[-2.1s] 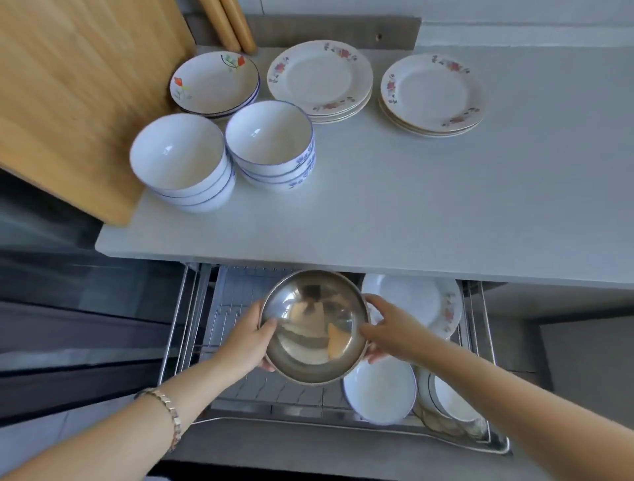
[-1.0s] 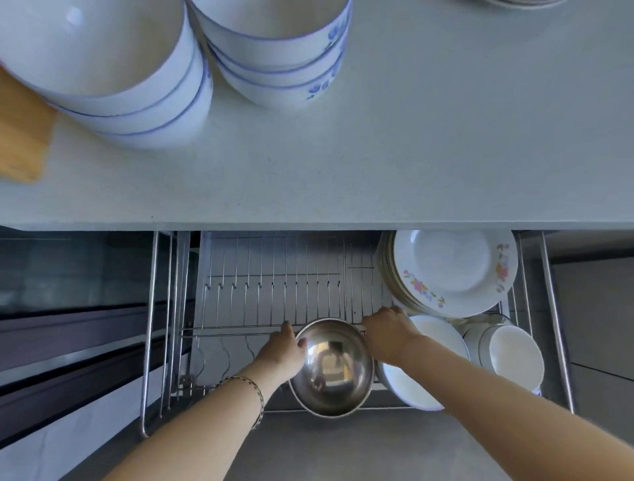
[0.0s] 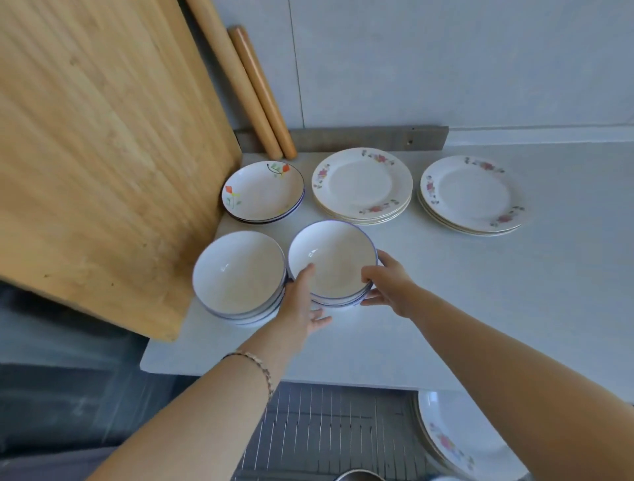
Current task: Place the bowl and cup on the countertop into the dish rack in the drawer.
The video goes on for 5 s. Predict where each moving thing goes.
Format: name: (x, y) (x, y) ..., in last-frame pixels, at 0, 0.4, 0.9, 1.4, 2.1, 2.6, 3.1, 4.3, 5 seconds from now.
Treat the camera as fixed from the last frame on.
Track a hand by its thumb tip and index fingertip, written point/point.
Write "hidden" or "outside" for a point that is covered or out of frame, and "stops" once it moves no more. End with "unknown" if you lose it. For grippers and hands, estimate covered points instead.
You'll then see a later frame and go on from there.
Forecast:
stack of blue-rimmed white bowls: (332, 263) (376, 344) outside outside outside outside stops
stack of blue-rimmed white bowls: (241, 277) (241, 277) (241, 277) (241, 277) (241, 277) (241, 277) (247, 276) outside outside
left hand: (314, 262)/(309, 271) (343, 342)/(340, 346) outside/(255, 474) outside outside (223, 377)/(228, 368) (220, 269)/(216, 275) outside outside
right hand: (364, 281)/(357, 255) (421, 364)/(398, 331) outside/(299, 432) outside/(293, 458) outside/(293, 467) (281, 406)/(282, 412) (269, 275)/(271, 270) outside outside/(373, 470)

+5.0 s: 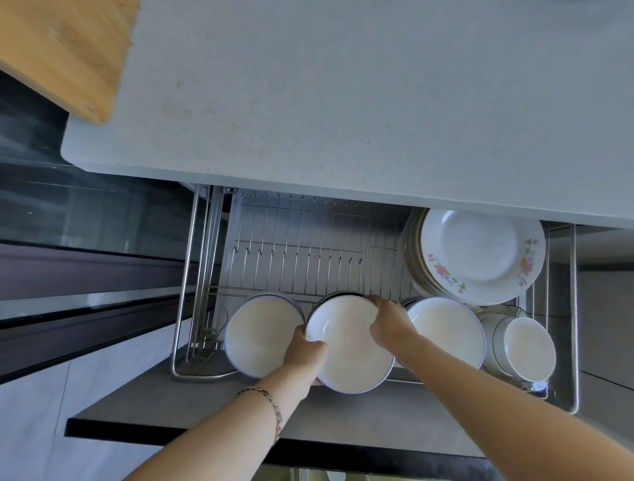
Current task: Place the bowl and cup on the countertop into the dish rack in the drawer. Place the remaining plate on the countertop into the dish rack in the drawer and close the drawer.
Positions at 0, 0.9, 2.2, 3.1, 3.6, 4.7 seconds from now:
blue-rimmed white bowl: hidden (328, 331) (256, 337) hidden hidden hidden
stack of pink floral plates: outside outside outside outside outside (555, 151)
left hand: (319, 349)/(315, 327) (275, 323)/(276, 330) (255, 310)/(259, 288) (444, 51)/(439, 76) (515, 16)/(541, 11) (551, 91)/(497, 101)
right hand: (383, 319)/(364, 291) (366, 296)/(367, 298) (298, 304)/(284, 294) (521, 124)/(505, 126) outside outside

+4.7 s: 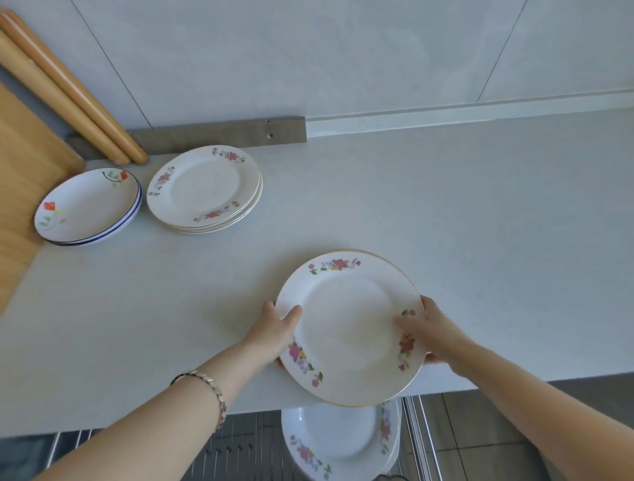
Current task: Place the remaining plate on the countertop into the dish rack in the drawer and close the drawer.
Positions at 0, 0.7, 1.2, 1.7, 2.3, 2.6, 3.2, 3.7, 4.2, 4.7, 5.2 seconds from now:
stack of pink floral plates: (350, 327) (292, 431) outside (335, 450) (340, 431) stops
stack of pink floral plates: (204, 187) (204, 187) (204, 187) (204, 187) (204, 187) (204, 187) (204, 187) (204, 187) (208, 187) (209, 255) (229, 329)
left hand: (298, 306)/(280, 308) (207, 435)/(201, 432) outside (288, 425)/(277, 434) (292, 405)/(283, 389) (298, 406)/(297, 407) (279, 455)/(278, 474) (133, 278)/(131, 284) (115, 273)/(116, 276) (131, 270)/(130, 276) (178, 307)/(165, 314)
right hand: (397, 319)/(402, 303) (342, 408)/(356, 398) outside (382, 435)/(389, 431) (384, 404)/(397, 393) (383, 408)/(395, 391) (336, 465)/(346, 450) (206, 257)/(215, 262) (208, 215)/(226, 214) (232, 291)/(236, 284) (271, 297)/(298, 289)

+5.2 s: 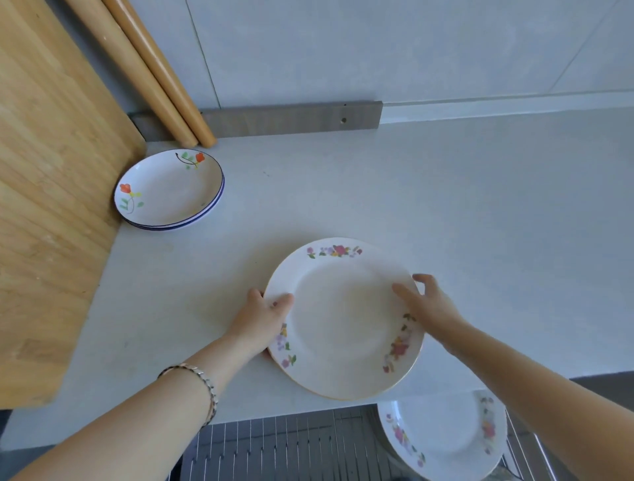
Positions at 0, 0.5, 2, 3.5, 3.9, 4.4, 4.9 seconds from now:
stack of pink floral plates: (344, 317) (345, 332) outside (305, 434) (309, 432) (308, 433) (288, 473)
left hand: (288, 295)/(268, 303) (285, 302)/(273, 313) (249, 443)/(238, 469) (272, 397)/(257, 405) (273, 403)/(258, 411) (263, 421)/(247, 421) (226, 392)/(231, 406)
right hand: (394, 283)/(408, 276) (395, 285)/(398, 295) (338, 443)/(359, 442) (342, 405)/(352, 402) (352, 429)/(348, 441) (354, 448)/(358, 446) (307, 406)/(321, 421)

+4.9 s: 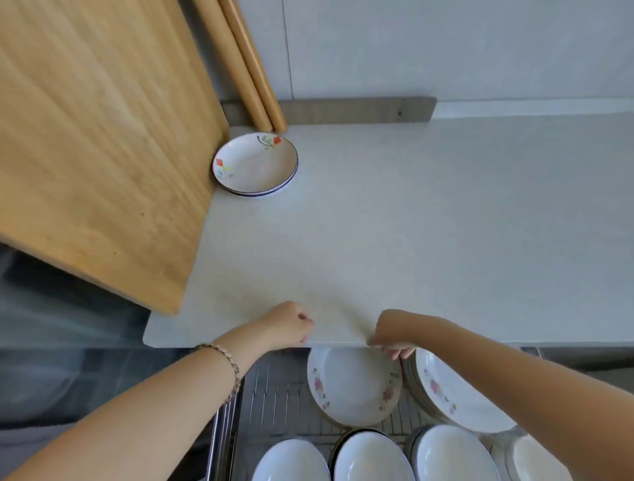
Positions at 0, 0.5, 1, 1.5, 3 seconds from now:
stack of orange-flowered dishes: (255, 164) (255, 164) (259, 170) (306, 197) (356, 381)
left hand: (308, 320)/(311, 331) (230, 188)/(236, 186) (235, 192)/(232, 180) (256, 177)/(264, 184) (314, 359)/(317, 372)
right hand: (370, 338)/(381, 349) (314, 190)/(308, 199) (285, 183)/(286, 177) (339, 208)/(335, 198) (390, 376)/(388, 377)

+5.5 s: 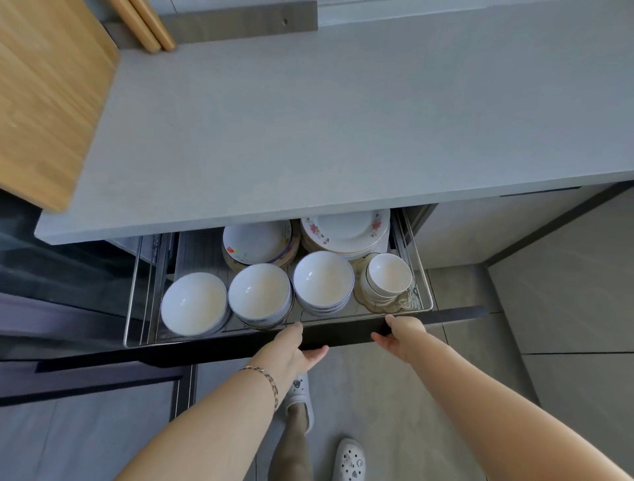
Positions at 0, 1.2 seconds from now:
dish rack drawer: (282, 288) (278, 235)
left hand: (312, 322)/(311, 331) (284, 235)/(283, 216)
right hand: (379, 321)/(380, 323) (350, 223)/(353, 206)

